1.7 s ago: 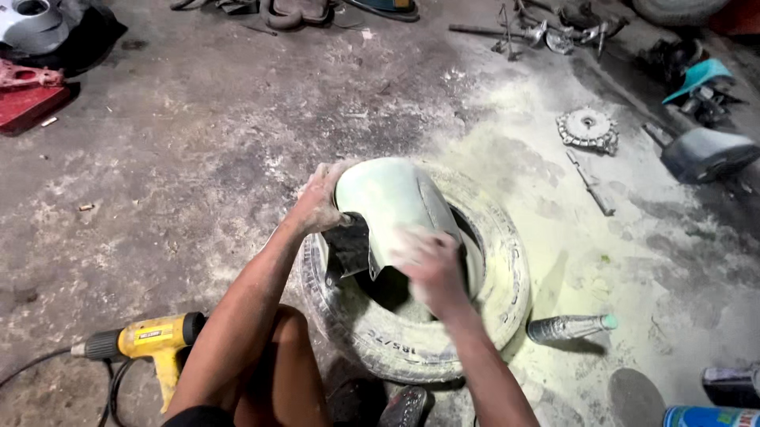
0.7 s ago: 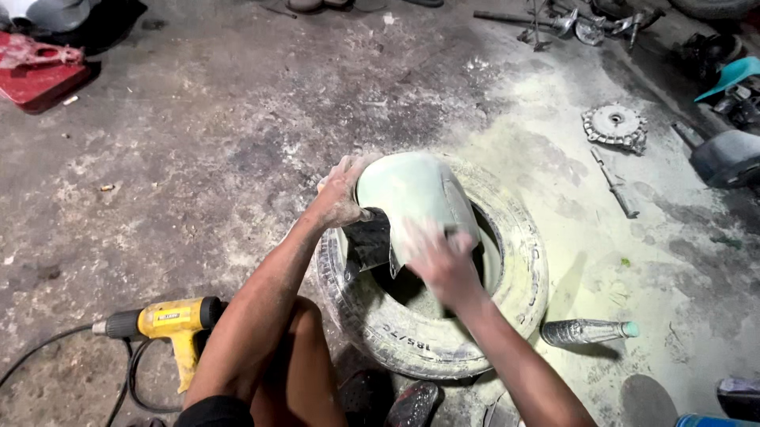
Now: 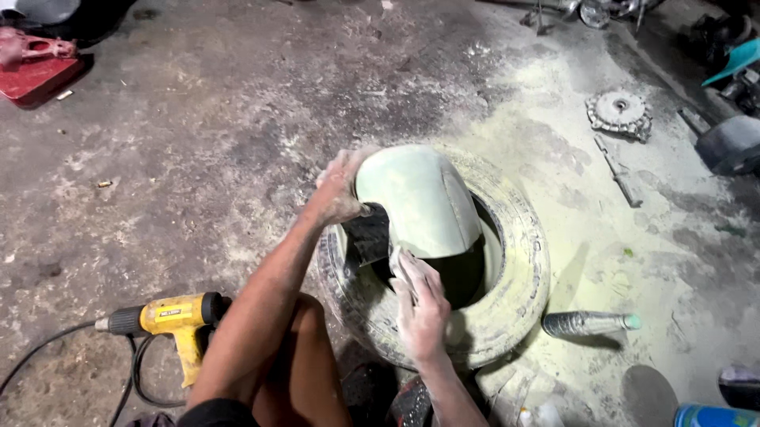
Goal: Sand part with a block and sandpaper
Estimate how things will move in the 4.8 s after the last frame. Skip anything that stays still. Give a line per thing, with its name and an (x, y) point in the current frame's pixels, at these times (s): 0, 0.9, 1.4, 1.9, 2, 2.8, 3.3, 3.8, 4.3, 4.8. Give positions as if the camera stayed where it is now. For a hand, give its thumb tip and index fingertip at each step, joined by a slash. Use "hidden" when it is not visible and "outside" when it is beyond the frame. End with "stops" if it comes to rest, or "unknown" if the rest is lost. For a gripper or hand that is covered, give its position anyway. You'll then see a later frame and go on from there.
pale green filler-coated motorcycle body part: (413, 198) (414, 197) (413, 195) (414, 196) (416, 198) (415, 199) (416, 200) (414, 200) (403, 184) (409, 191)
sanding block wrapped in sandpaper: (401, 270) (398, 251) (389, 233) (397, 258) (389, 227) (387, 223) (395, 253) (421, 278) (420, 193) (431, 209)
right hand: (390, 282)/(405, 260) (393, 261)/(394, 244) (387, 247)/(391, 235) (393, 266)/(397, 247) (382, 234)/(387, 217) (375, 230)/(381, 217) (381, 259)/(384, 244) (412, 292)/(425, 269) (403, 223)/(400, 225) (422, 232)/(408, 220)

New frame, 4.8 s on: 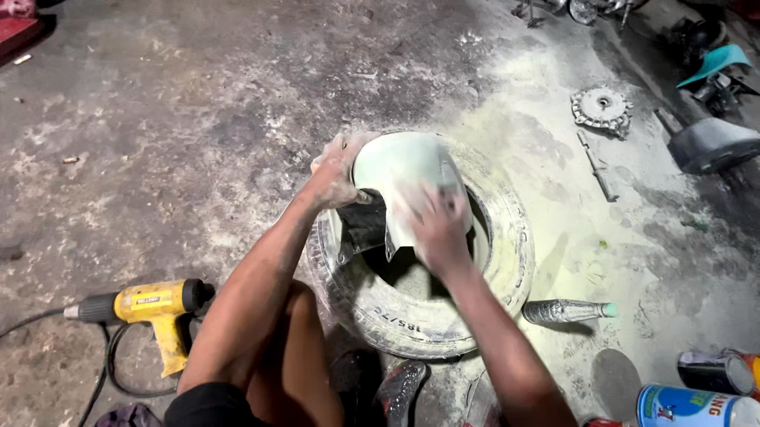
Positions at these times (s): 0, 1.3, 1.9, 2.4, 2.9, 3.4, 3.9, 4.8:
sanding block wrapped in sandpaper: (427, 199) (417, 129) (442, 159) (427, 209) (436, 230) (440, 204) (445, 170) (395, 154)
right hand: (418, 223)/(404, 210) (417, 151)/(418, 145) (424, 170)/(425, 166) (426, 212)/(423, 204) (414, 239)/(406, 230) (451, 207)/(435, 213) (440, 174)/(430, 178) (418, 144)/(413, 155)

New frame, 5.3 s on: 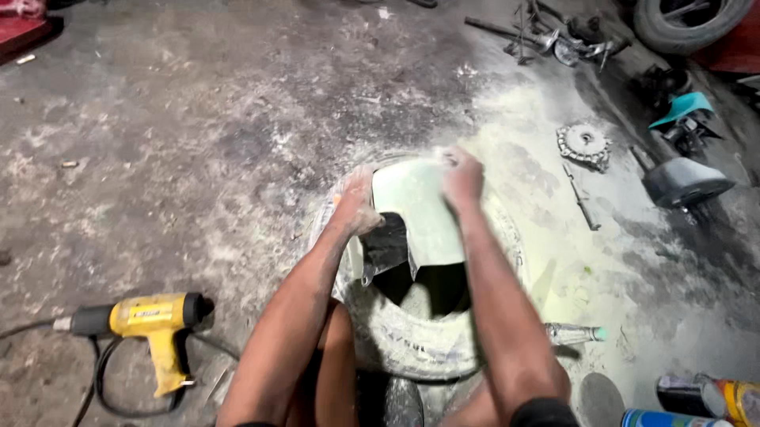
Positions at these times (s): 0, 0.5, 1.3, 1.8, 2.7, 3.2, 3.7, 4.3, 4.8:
pale green filler-coated motorcycle body part: (418, 209) (404, 209) (410, 211) (409, 211) (416, 202) (435, 216) (418, 212) (436, 222) (436, 222)
sanding block wrapped in sandpaper: (446, 158) (399, 164) (435, 157) (415, 175) (444, 215) (546, 285) (580, 266) (586, 259) (586, 261)
left hand: (381, 222)/(383, 167) (383, 221)/(377, 174) (377, 228)/(375, 173) (380, 229)/(376, 175) (379, 221)/(380, 169) (409, 225)/(403, 172) (464, 272)/(465, 251) (455, 184)/(456, 193) (434, 210)/(437, 200)
right hand: (442, 168)/(441, 161) (398, 180)/(394, 178) (432, 162)/(430, 155) (414, 190)/(408, 194) (432, 223)/(419, 214) (519, 287)/(512, 267) (573, 270)/(586, 261) (583, 266)/(592, 256) (585, 267)/(591, 258)

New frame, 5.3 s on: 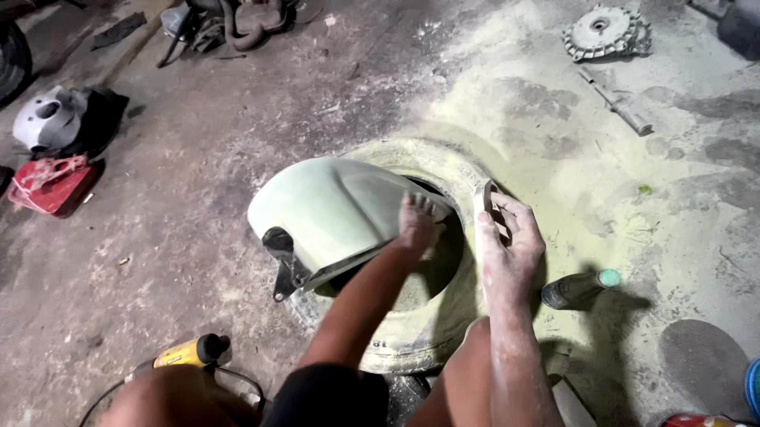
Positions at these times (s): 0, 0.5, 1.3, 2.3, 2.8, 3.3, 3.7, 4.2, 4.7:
sanding block wrapped in sandpaper: (486, 208) (457, 215) (446, 198) (436, 200) (391, 221) (388, 209) (382, 211) (370, 183) (378, 204)
left hand: (450, 233)/(433, 207) (310, 178)/(300, 184) (358, 221)/(361, 209) (344, 197)/(342, 181) (310, 182)/(304, 159) (310, 187)/(304, 162) (310, 184)/(302, 159) (312, 188)/(305, 163) (307, 184)/(304, 162)
right hand: (479, 214)/(489, 197) (457, 208)/(472, 190) (453, 189)/(472, 170) (433, 198)/(437, 190) (384, 233)/(385, 224) (382, 216)/(380, 211) (376, 216)/(377, 211) (367, 196)/(367, 192) (370, 205)/(373, 204)

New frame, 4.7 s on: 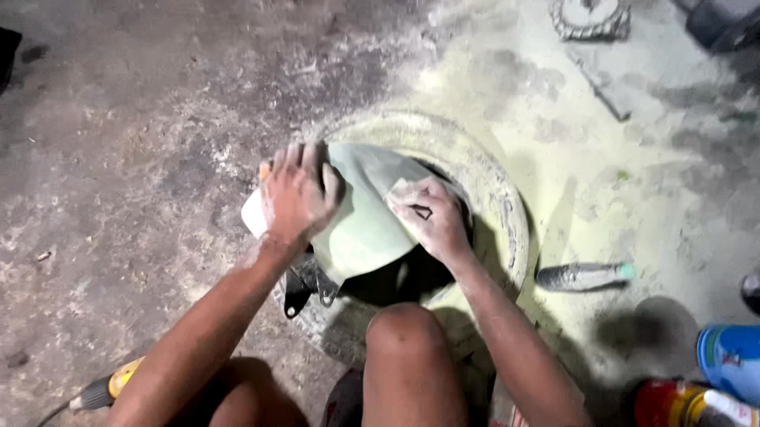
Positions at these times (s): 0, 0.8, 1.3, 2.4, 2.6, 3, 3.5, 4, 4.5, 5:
sanding block wrapped in sandpaper: (404, 197) (410, 189) (404, 181) (411, 208) (407, 211) (405, 194) (394, 178) (396, 199) (379, 214) (385, 207)
left hand: (326, 174)/(318, 145) (329, 172)/(316, 150) (325, 172)/(318, 152) (323, 168)/(319, 145) (327, 168)/(324, 147) (328, 164)/(322, 145) (330, 162)/(321, 139) (321, 152)/(324, 133) (336, 167)/(326, 151) (330, 153)/(321, 133)
right hand: (394, 198)/(397, 197) (401, 198)/(405, 198) (397, 192)/(396, 185) (400, 216)/(400, 208) (398, 223)/(409, 220) (400, 203)/(400, 195) (385, 186)/(384, 177) (386, 204)/(392, 199) (373, 223)/(370, 237) (384, 208)/(392, 199)

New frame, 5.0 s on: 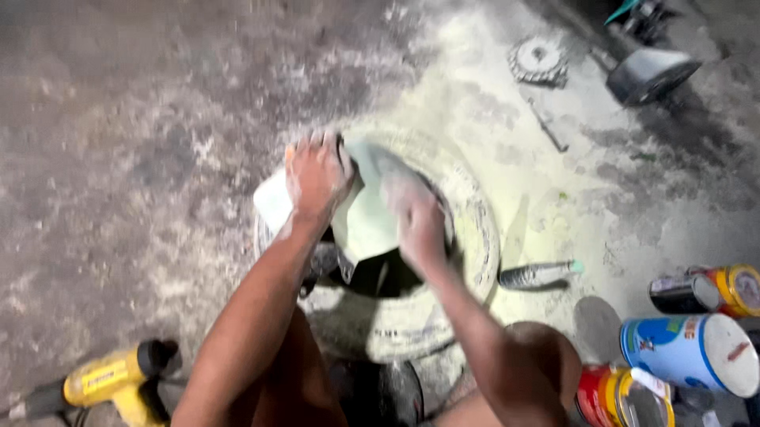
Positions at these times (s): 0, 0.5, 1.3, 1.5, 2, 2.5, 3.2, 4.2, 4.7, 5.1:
sanding block wrapped in sandpaper: (398, 196) (399, 172) (396, 162) (399, 154) (391, 161) (389, 151) (389, 159) (406, 179) (416, 178) (413, 183)
left hand: (347, 144)/(339, 126) (338, 148)/(337, 136) stops
right hand: (398, 196)/(403, 190) (391, 176)/(391, 166) (389, 162)/(384, 160) (387, 154)/(387, 155) (379, 155)/(377, 154) (387, 151)/(384, 150) (382, 161)/(377, 156) (394, 173)/(390, 173) (407, 183)/(407, 181) (401, 191)/(401, 187)

